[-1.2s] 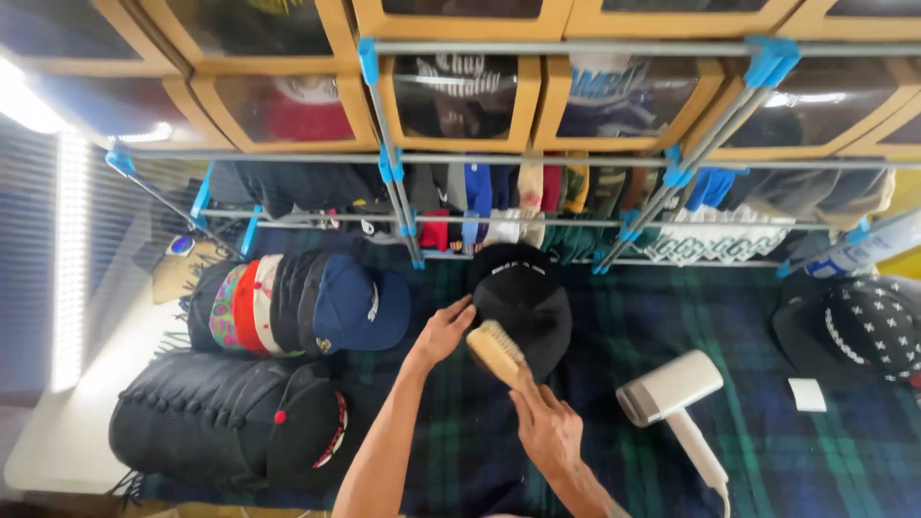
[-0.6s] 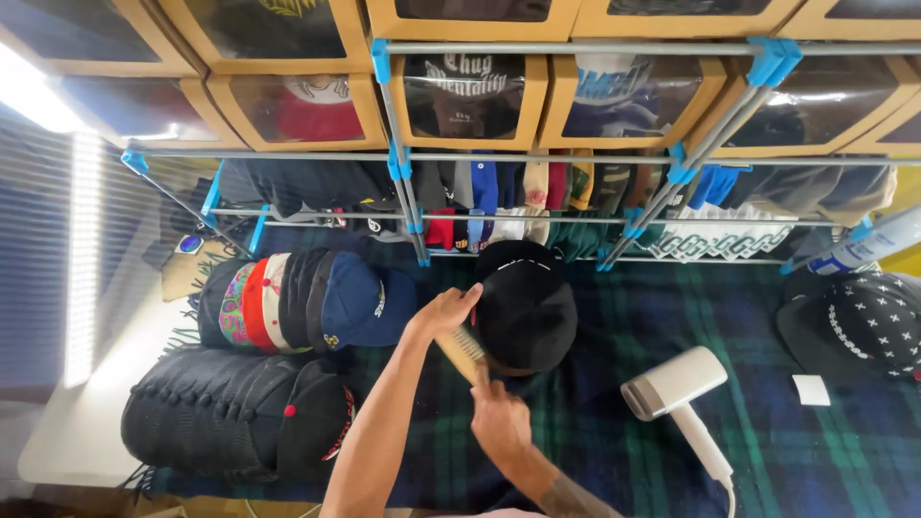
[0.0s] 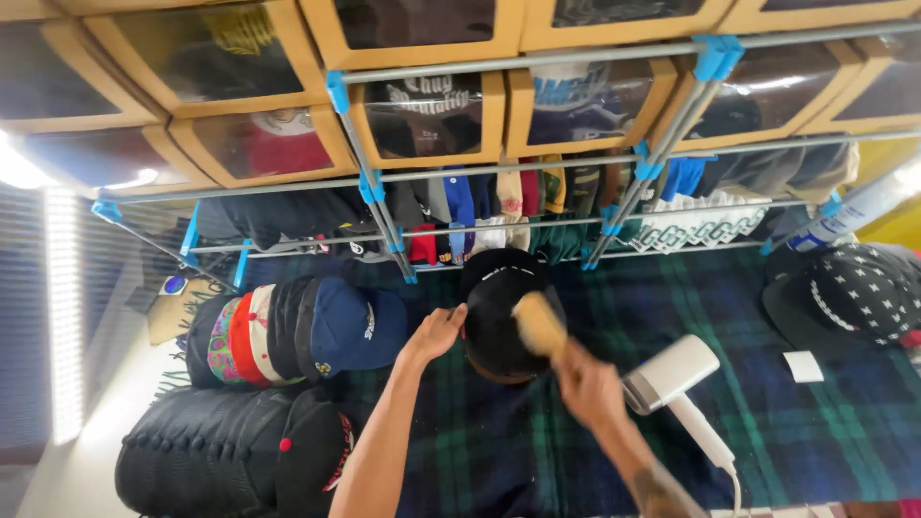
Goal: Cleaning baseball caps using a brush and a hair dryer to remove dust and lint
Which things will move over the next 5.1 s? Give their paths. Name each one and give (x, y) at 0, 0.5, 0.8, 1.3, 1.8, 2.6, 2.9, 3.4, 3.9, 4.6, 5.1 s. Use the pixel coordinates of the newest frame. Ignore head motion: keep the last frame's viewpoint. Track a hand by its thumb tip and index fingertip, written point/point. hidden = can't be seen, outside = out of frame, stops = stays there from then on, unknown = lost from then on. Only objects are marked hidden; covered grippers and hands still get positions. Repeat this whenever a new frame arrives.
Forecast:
wooden cleaning brush: (553, 342) (577, 333) (565, 381) (562, 381) (585, 399) (597, 324) (566, 299) (577, 388) (578, 410) stops
black baseball cap with white lettering: (507, 312) (507, 312) (507, 312) (507, 312) (507, 312) (507, 312) (507, 312) (515, 311) (509, 317) (522, 324) (490, 353)
left hand: (468, 303)/(463, 324) (463, 305)/(460, 335) (462, 292)/(464, 314) (462, 287)/(465, 297) (460, 300)/(468, 307) (466, 300)/(465, 307) (464, 300)/(463, 305) (471, 283)/(471, 288) (463, 287)/(463, 290) (482, 269)/(483, 275) (464, 356)/(476, 348)
right hand: (551, 368)/(556, 352) (580, 343)/(570, 354) (575, 389)/(552, 399) (570, 384)/(547, 402) (578, 411)/(588, 412) (582, 345)/(591, 345) (566, 317)/(574, 318) (574, 405)/(577, 420) (552, 288)/(546, 292) (565, 281)/(569, 272) (551, 350)/(554, 355)

